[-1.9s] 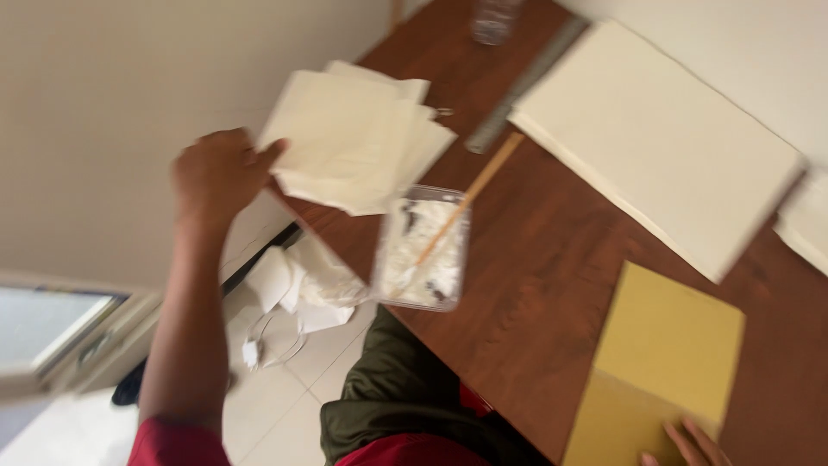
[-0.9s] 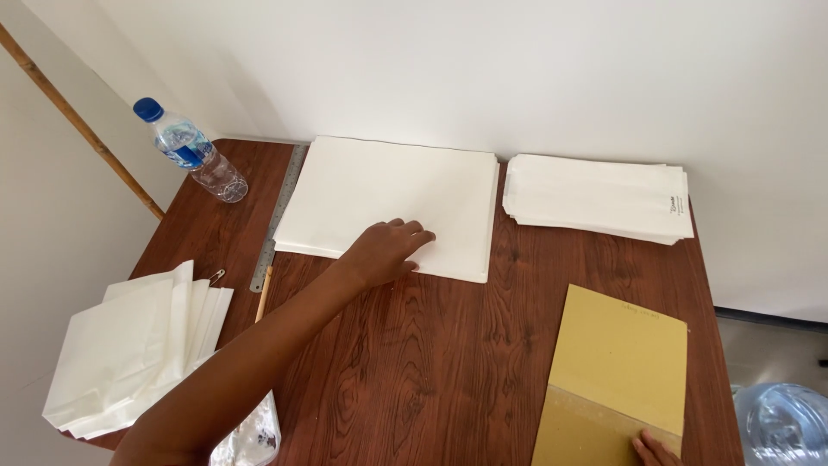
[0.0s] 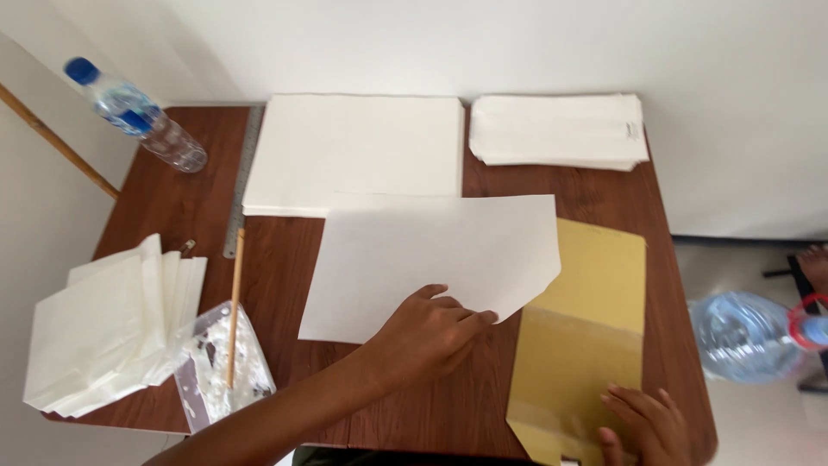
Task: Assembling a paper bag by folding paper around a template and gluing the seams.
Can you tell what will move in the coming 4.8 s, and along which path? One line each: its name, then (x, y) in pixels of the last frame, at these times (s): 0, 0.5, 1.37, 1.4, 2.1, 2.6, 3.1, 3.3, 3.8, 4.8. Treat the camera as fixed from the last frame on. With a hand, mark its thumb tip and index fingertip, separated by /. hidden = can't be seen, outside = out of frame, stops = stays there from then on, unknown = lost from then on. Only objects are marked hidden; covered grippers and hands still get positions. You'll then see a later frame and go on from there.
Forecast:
yellow cardboard template: (581, 328) (601, 381) (468, 309) (464, 307) (488, 275) (479, 258) (484, 258) (489, 262) (492, 267) (495, 264)
white paper sheet: (427, 261) (410, 314) (435, 356) stops
left hand: (468, 332)/(485, 315) (443, 364)/(457, 345) (419, 389)/(404, 345) (415, 391)/(399, 346) (411, 398)/(390, 344) (418, 402)/(393, 345) stops
right hand: (601, 428)/(612, 406) outside/(627, 456) (560, 425)/(538, 383) (559, 425)/(534, 384) (544, 437)/(504, 376) (529, 434)/(501, 372) (507, 425)/(515, 393) (510, 426)/(519, 400) (511, 433)/(520, 409) (513, 433)/(518, 407)

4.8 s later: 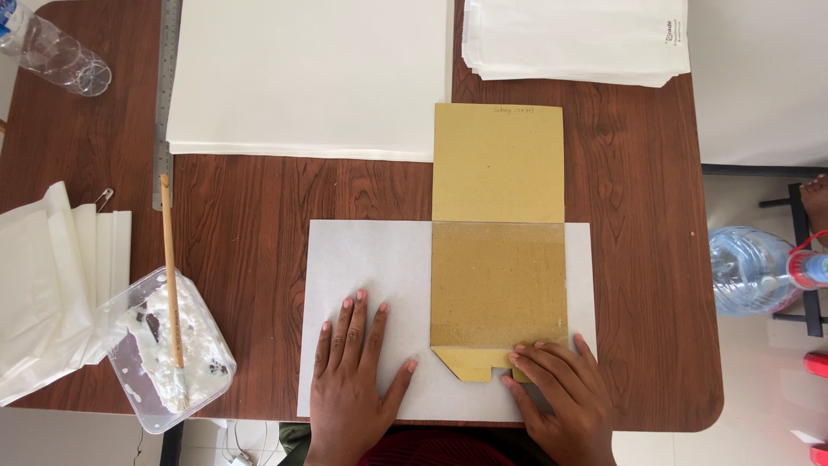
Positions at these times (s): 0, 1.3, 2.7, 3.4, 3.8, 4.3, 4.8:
yellow cardboard template: (498, 233) (480, 196) stops
white paper sheet: (426, 320) (424, 329) (498, 315) (490, 308) (494, 320) (486, 306) (492, 302)
left hand: (411, 363)/(380, 307) (422, 410)/(401, 415) (478, 362)/(495, 281) (477, 361)/(494, 275) (475, 369)/(495, 284) (477, 358)/(490, 270) (514, 318)/(511, 254)
right hand: (509, 385)/(515, 361) (525, 378)/(527, 359) (559, 353)/(578, 317) (572, 343)/(596, 307) (576, 353)/(601, 316) (538, 393)/(564, 349) (551, 389)/(543, 357)

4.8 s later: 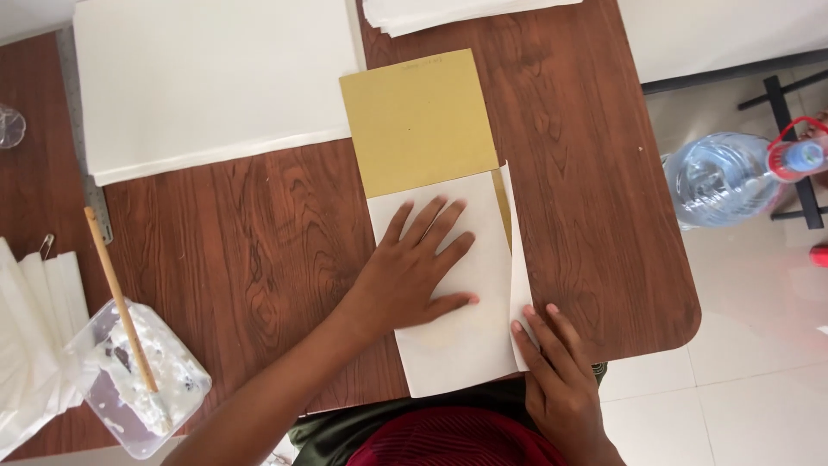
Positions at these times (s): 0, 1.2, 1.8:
white paper sheet: (455, 281) (451, 292) (446, 300)
left hand: (477, 294)/(466, 230) (484, 293)/(496, 232) (477, 303)/(491, 242)
right hand: (527, 358)/(513, 328) (532, 409)/(519, 384) (510, 306)/(514, 257)

